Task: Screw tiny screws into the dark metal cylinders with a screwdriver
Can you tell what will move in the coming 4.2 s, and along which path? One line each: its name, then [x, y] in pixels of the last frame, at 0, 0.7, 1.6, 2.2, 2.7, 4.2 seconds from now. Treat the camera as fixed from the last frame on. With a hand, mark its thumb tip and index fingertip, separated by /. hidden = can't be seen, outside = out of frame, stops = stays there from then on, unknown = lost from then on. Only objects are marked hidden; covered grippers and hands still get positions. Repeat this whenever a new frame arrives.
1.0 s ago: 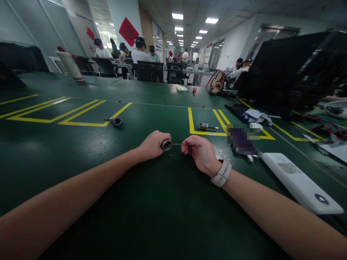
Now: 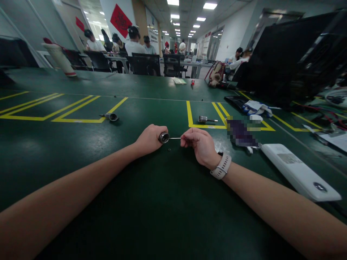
dark metal cylinder with shaft: [164, 137] [164, 139] [163, 129] [163, 135] [161, 134] [161, 132]
left hand: [164, 138]/[164, 140] [163, 139]/[165, 142] [168, 135]/[165, 129] [169, 138]/[165, 137] [171, 138]/[164, 138] [169, 136]/[163, 136]
right hand: [185, 136]/[185, 138] [186, 136]/[185, 139] [186, 132]/[185, 134] [175, 140]/[174, 145] [182, 136]/[180, 138] [184, 135]/[182, 137]

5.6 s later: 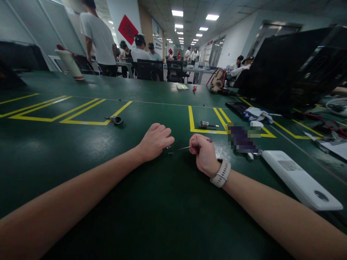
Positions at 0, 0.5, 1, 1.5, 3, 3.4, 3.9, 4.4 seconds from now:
purple-handled screwdriver: [191, 147] [189, 136] [189, 139] [187, 143] [178, 133] [157, 145] [172, 140] [198, 135]
dark metal cylinder with shaft: [166, 147] [160, 131] [169, 150] hidden [167, 144] [176, 138] [185, 133] [192, 129]
left hand: [167, 139]/[167, 144] [173, 135]/[164, 136] [179, 159]/[175, 151] [174, 152]/[173, 153] [166, 138]/[171, 138] [118, 110]/[121, 111] [126, 121]/[124, 121] [123, 122]/[119, 125]
right hand: [191, 143]/[193, 146] [184, 136]/[184, 135] [182, 137]/[181, 139] [181, 143]/[178, 145] [170, 131]/[168, 132] [146, 151]/[150, 145] [169, 144]/[164, 141] [195, 134]/[191, 134]

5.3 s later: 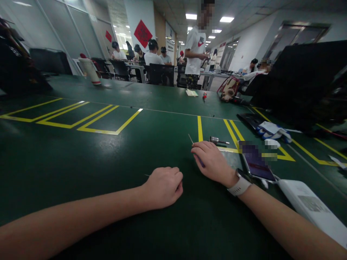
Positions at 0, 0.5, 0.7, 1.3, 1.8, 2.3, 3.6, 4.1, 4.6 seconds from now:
purple-handled screwdriver: [197, 155] [198, 155] [196, 161] [194, 173] [196, 181] [197, 174] [189, 178] [208, 205] [207, 229]
dark metal cylinder with shaft: hidden [164, 159] [166, 159] [173, 160] [172, 162] [170, 155] [170, 165] [170, 195] [166, 199]
left hand: [179, 183]/[177, 185] [172, 165]/[171, 163] [166, 166]/[173, 159] [170, 163]/[178, 157] [172, 164]/[180, 156] [170, 160]/[174, 146] [175, 162]/[175, 152] [179, 188]/[178, 170] [174, 194]/[176, 175]
right hand: [196, 156]/[190, 154] [193, 147]/[188, 157] [187, 154]/[187, 168] [181, 171]/[183, 183] [182, 176]/[184, 190] [186, 170]/[184, 181] [180, 177]/[175, 173] [187, 195]/[186, 202] [187, 216]/[183, 222]

